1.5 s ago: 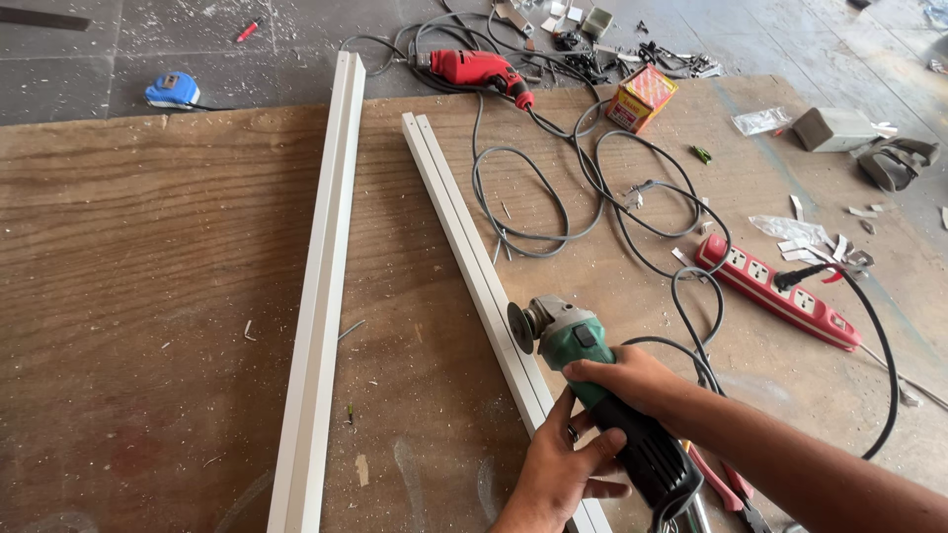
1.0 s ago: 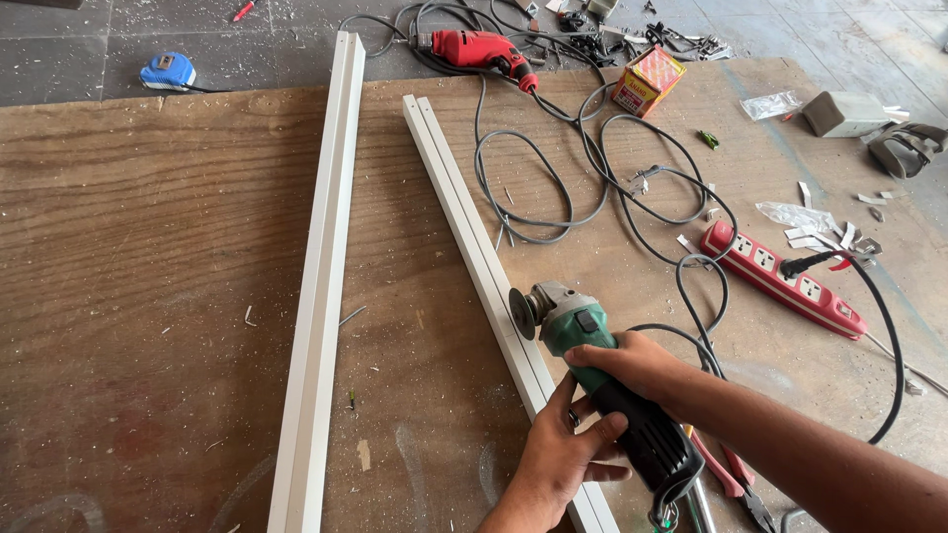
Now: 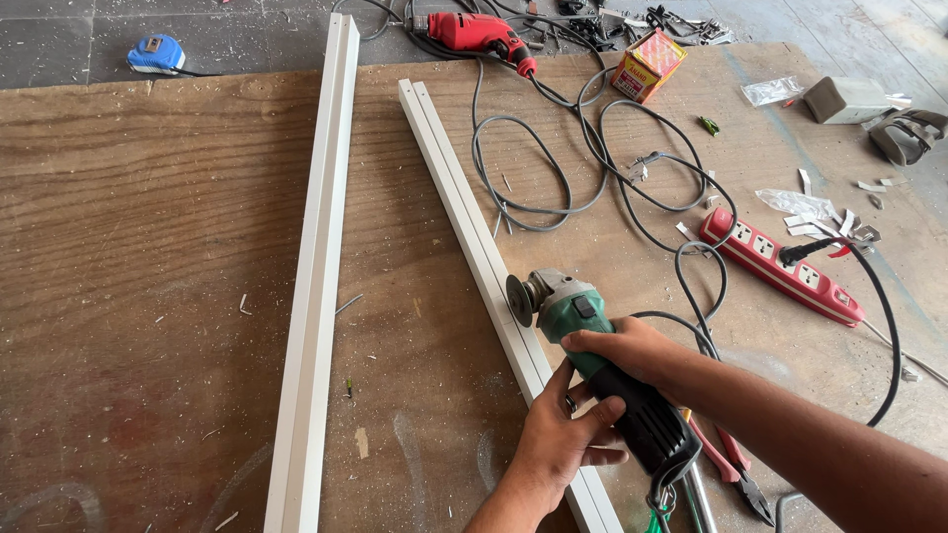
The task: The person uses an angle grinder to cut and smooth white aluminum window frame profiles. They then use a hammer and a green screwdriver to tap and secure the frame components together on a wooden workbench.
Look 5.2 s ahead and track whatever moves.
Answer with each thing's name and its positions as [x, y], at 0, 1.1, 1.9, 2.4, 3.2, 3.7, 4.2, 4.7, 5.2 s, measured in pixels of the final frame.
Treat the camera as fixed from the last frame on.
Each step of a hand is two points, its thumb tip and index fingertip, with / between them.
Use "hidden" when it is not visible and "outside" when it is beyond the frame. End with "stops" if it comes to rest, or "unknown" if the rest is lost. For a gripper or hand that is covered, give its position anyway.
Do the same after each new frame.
right hand: [568, 345]/[581, 364] [568, 343]/[582, 359] [573, 345]/[589, 361] [575, 349]/[591, 366] [580, 334]/[596, 360] [579, 332]/[597, 355] stops

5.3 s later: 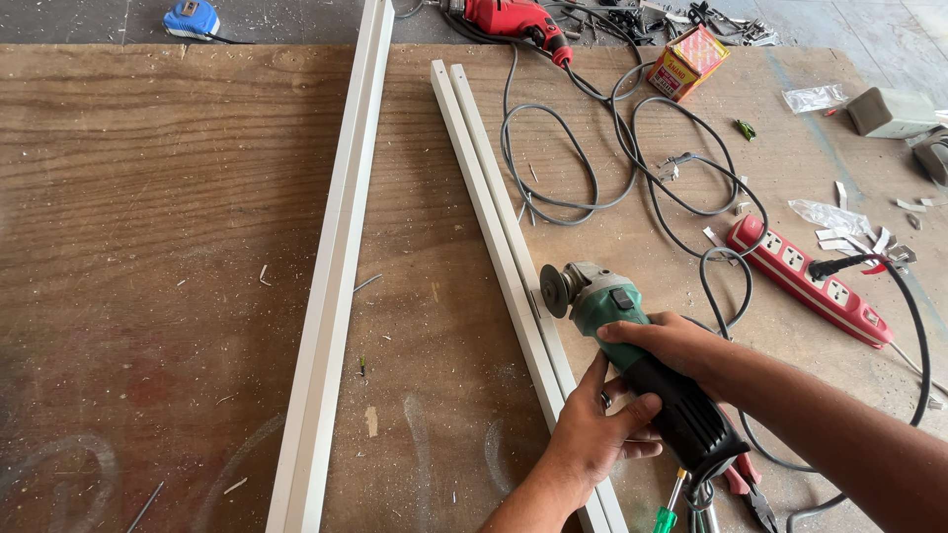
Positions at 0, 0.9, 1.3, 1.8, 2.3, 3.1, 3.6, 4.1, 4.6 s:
green and black angle grinder: [635, 360] [636, 365] [633, 366] [639, 358] [617, 353] stops
left hand: [657, 396]/[607, 341] [657, 401]/[605, 346] [654, 401]/[605, 349] [665, 402]/[614, 340] [643, 389]/[601, 341] [636, 386]/[596, 341] stops
right hand: [601, 331]/[617, 352] [600, 337]/[618, 359] [602, 341]/[617, 360] [606, 325]/[618, 349] [588, 328]/[599, 351] [585, 328]/[597, 351] [585, 325]/[600, 346] stops

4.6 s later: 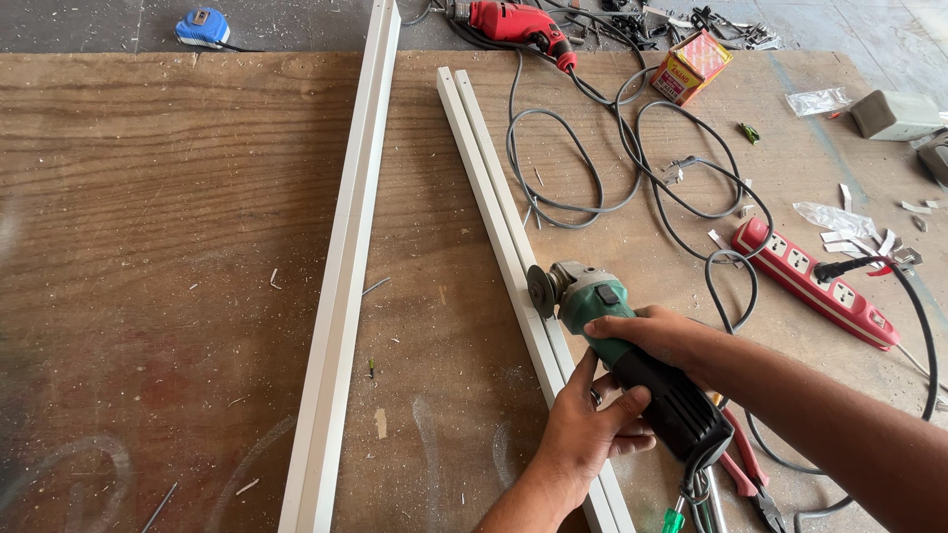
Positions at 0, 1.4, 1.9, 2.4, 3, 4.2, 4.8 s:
left hand: [645, 386]/[601, 341] [645, 394]/[607, 346] [642, 390]/[603, 353] [640, 393]/[603, 355] [638, 387]/[598, 345] [637, 394]/[592, 356] [658, 415]/[605, 352]

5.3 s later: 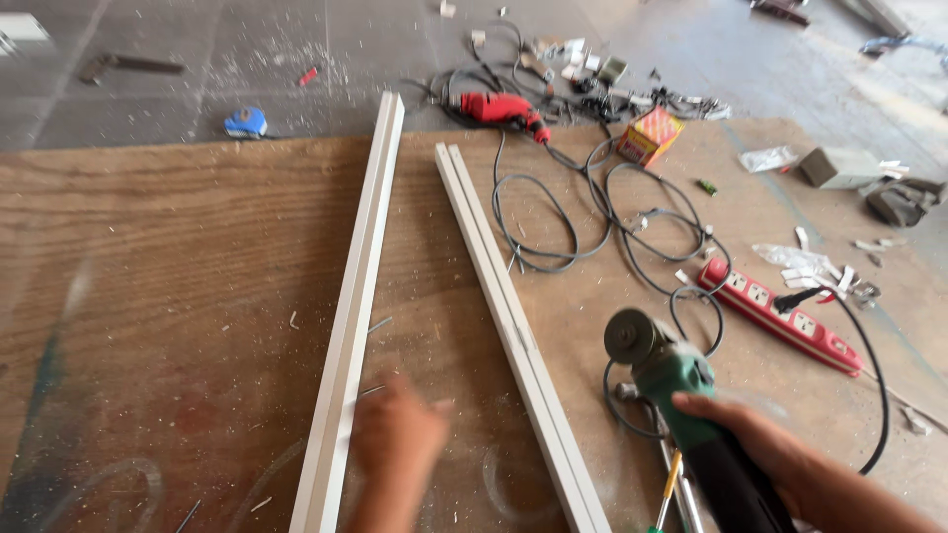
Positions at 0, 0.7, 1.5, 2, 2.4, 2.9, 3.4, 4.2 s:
green and black angle grinder: [693, 419] [762, 463] [801, 479] [806, 448] [756, 428] [578, 438] [531, 425] [528, 416]
white aluminum profile with slot: [517, 333] [517, 333] [472, 322] [410, 231] [394, 396] [379, 422] stops
white aluminum profile: [354, 303] [285, 262] [227, 321] stops
left hand: [447, 405]/[387, 370] [175, 445]/[138, 426] [505, 397]/[466, 384] [296, 387]/[275, 326] [264, 528]/[263, 463] [330, 492]/[291, 462] [324, 492]/[300, 454] [323, 494]/[299, 458]
right hand: [678, 402]/[677, 440] [784, 477]/[765, 492] [807, 488]/[775, 526] [812, 452]/[777, 490] [755, 419]/[735, 460] [551, 437]/[570, 433] [503, 427]/[527, 419] [497, 421]/[525, 409]

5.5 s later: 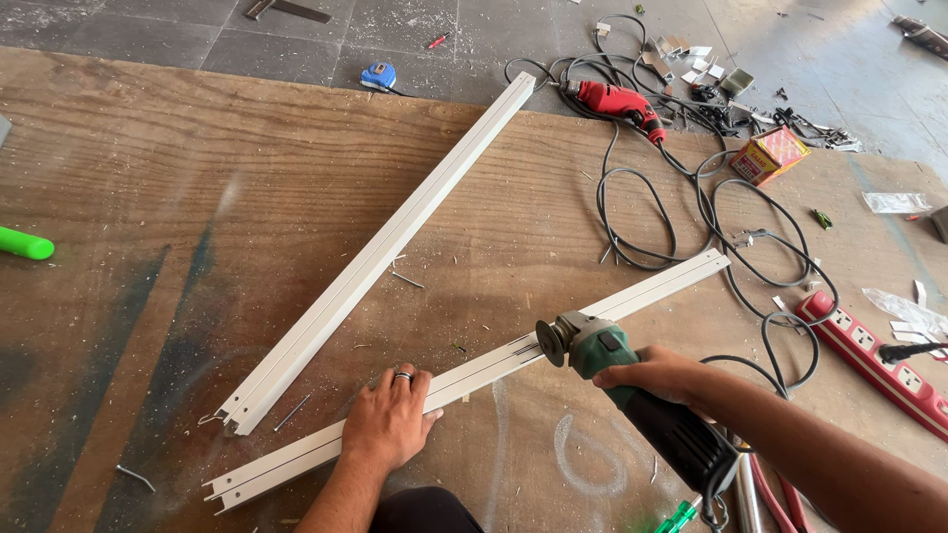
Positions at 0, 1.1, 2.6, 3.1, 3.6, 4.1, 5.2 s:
green and black angle grinder: [628, 389] [611, 375] [609, 372] [614, 380] [605, 398] stops
right hand: [601, 387]/[623, 385] [586, 370]/[607, 371] [585, 369]/[615, 361] [586, 379]/[608, 375] [575, 391]/[598, 395] [579, 391]/[600, 395] [577, 389]/[605, 385]

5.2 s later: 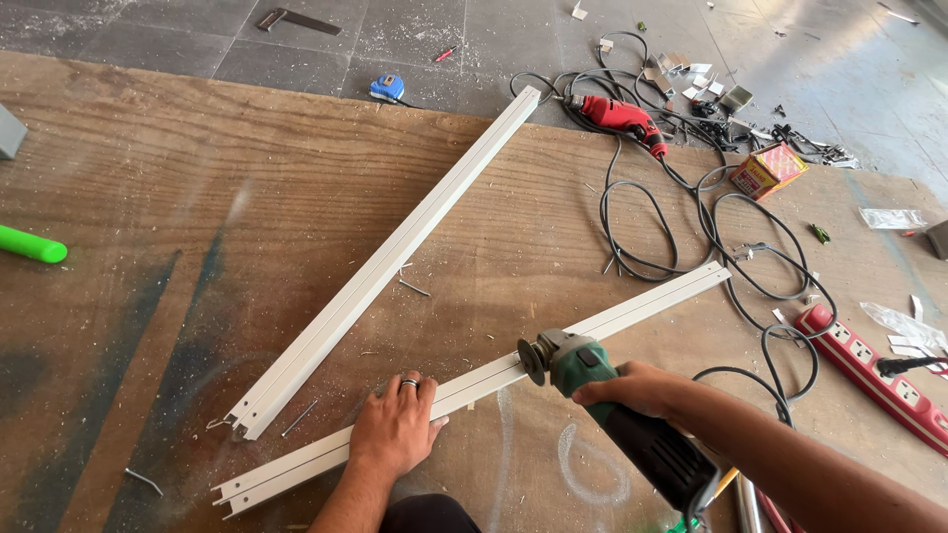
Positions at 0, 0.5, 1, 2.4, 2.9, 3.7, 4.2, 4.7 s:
green and black angle grinder: [609, 407] [610, 391] [595, 390] [644, 407] [822, 520] outside outside outside
white aluminum profile with slot: [489, 378] [489, 374] [490, 376] [493, 376] [518, 374] [529, 367] [543, 367] [543, 367]
left hand: [439, 421]/[422, 384] [439, 418]/[421, 382] [439, 420]/[421, 385] [445, 421]/[426, 384] [452, 427]/[437, 378] [482, 415]/[452, 353] [547, 463]/[520, 395] [593, 494]/[564, 432]
right hand: [581, 401]/[608, 398] [582, 384]/[611, 385] [568, 385]/[591, 394] [655, 352]/[614, 402] [843, 521]/[776, 511] outside outside outside

